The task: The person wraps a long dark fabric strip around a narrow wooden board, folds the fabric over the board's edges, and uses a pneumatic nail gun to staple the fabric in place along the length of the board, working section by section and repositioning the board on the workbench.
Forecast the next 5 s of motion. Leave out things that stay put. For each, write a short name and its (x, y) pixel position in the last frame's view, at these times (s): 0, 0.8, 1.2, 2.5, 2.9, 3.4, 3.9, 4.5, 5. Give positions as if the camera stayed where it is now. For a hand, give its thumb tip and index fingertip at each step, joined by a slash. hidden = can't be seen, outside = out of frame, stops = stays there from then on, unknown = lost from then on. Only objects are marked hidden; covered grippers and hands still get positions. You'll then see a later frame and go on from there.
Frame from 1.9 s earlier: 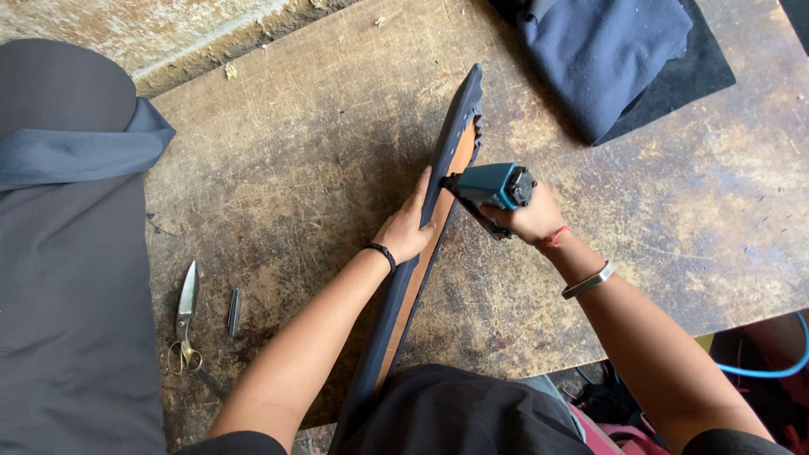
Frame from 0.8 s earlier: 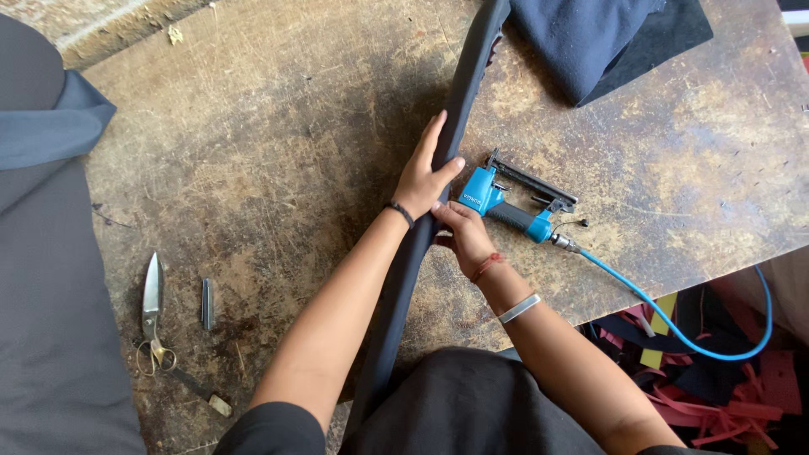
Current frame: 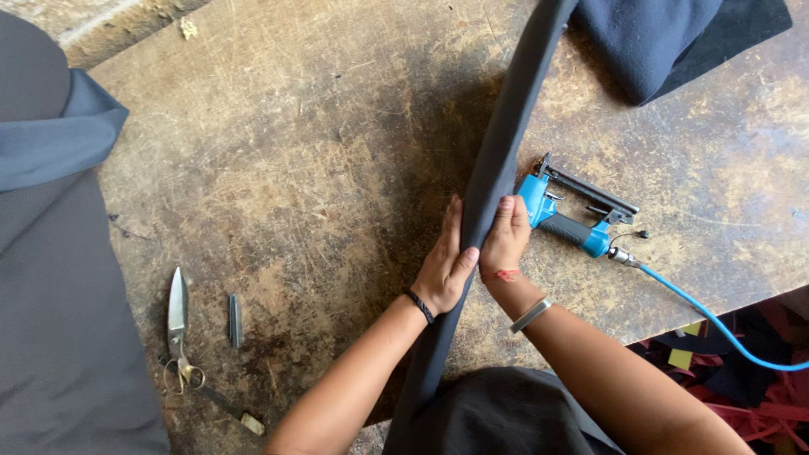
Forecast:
wooden board wrapped in dark fabric: (488, 190) (465, 189) (459, 191) (462, 223) (459, 228) (483, 176) (487, 209) (476, 192) (471, 195)
blue pneumatic staple gun: (569, 212) (563, 207) (537, 192) (504, 295) (500, 293) (593, 246) (593, 246) (593, 246) (584, 236)
left hand: (474, 249)/(456, 199) (457, 221)/(447, 158) (451, 219)/(442, 159) (440, 285)/(433, 217) (434, 278)/(428, 225) (494, 209)/(468, 154) (459, 254)/(454, 221) (467, 242)/(455, 188) (458, 241)/(451, 183)
right hand: (510, 200)/(494, 212) (505, 222)/(539, 188) (518, 206)/(524, 185) (487, 300)/(505, 292) (490, 298)/(508, 289) (496, 237)/(486, 242) (510, 213)/(495, 221) (476, 204)/(468, 214) (546, 243)/(578, 202)

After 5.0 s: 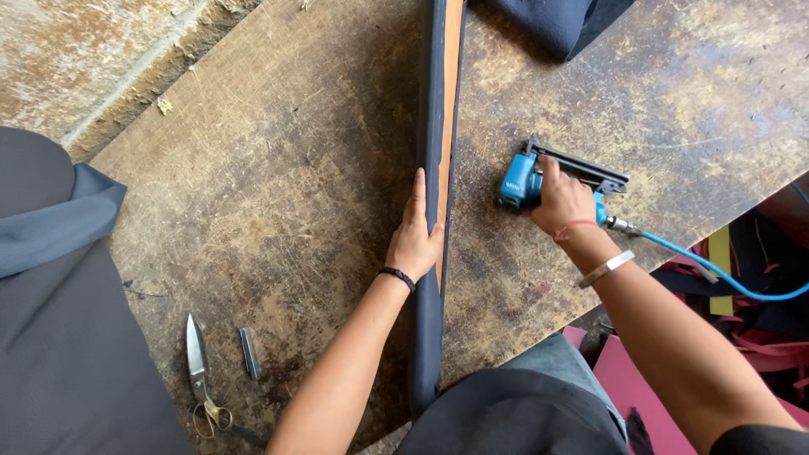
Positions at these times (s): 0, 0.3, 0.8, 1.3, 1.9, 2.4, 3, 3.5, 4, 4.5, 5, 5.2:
wooden board wrapped in dark fabric: (437, 177) (428, 176) (429, 186) (430, 188) (436, 197) (445, 203) (429, 183) (432, 182) (427, 195) (429, 203) (458, 221) (442, 232)
blue pneumatic staple gun: (554, 187) (488, 180) (473, 210) (475, 230) (537, 209) (537, 210) (537, 210) (518, 196) (465, 253) (461, 277) (530, 234) (530, 234)
left hand: (439, 225)/(415, 170) (432, 219)/(404, 161) (427, 230)/(400, 168) (435, 237)/(405, 176) (453, 254)/(418, 203) (434, 305)/(420, 252) (428, 271)/(404, 228) (428, 273)/(404, 221) (424, 275)/(401, 222) (425, 297)/(397, 241) (465, 344)/(435, 289) (453, 343)/(420, 292)
right hand: (528, 208)/(548, 162) (483, 198)/(487, 181) (468, 230)/(490, 220) (471, 248)/(495, 240) (507, 230)/(512, 198) (463, 253)/(454, 264) (427, 235)/(420, 244) (510, 215)/(520, 171) (467, 267)/(491, 253) (464, 297)/(501, 294) (475, 282)/(461, 298) (458, 279)/(452, 289)

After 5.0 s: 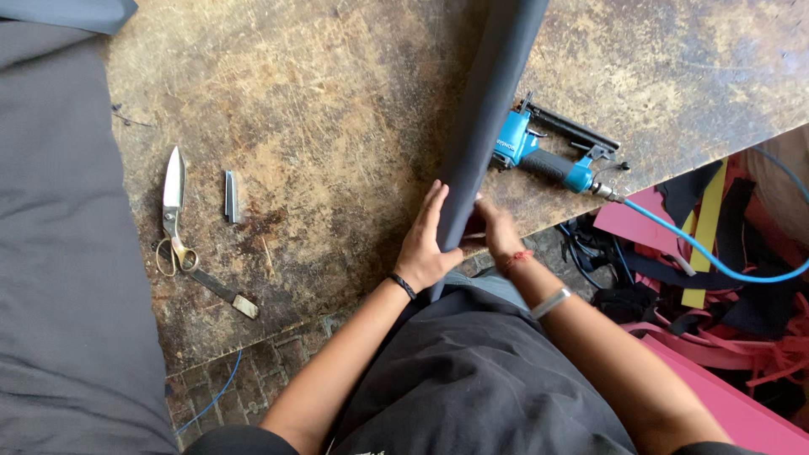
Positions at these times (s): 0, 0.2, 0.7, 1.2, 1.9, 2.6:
wooden board wrapped in dark fabric: (479, 120) (461, 128) (452, 103) (443, 84) (437, 109) (438, 115)
blue pneumatic staple gun: (549, 152) (549, 152) (549, 152) (544, 133) (448, 197) (448, 235)
left hand: (457, 249)/(441, 183) (446, 243)/(424, 186) (434, 229)/(414, 183) (413, 226)/(390, 169) (414, 220)/(392, 161) (417, 250)/(389, 199)
right hand: (480, 193)/(460, 212) (464, 185)/(455, 197) (443, 188)/(436, 198) (518, 164)/(541, 112) (457, 218)/(483, 208) (458, 253)/(485, 242)

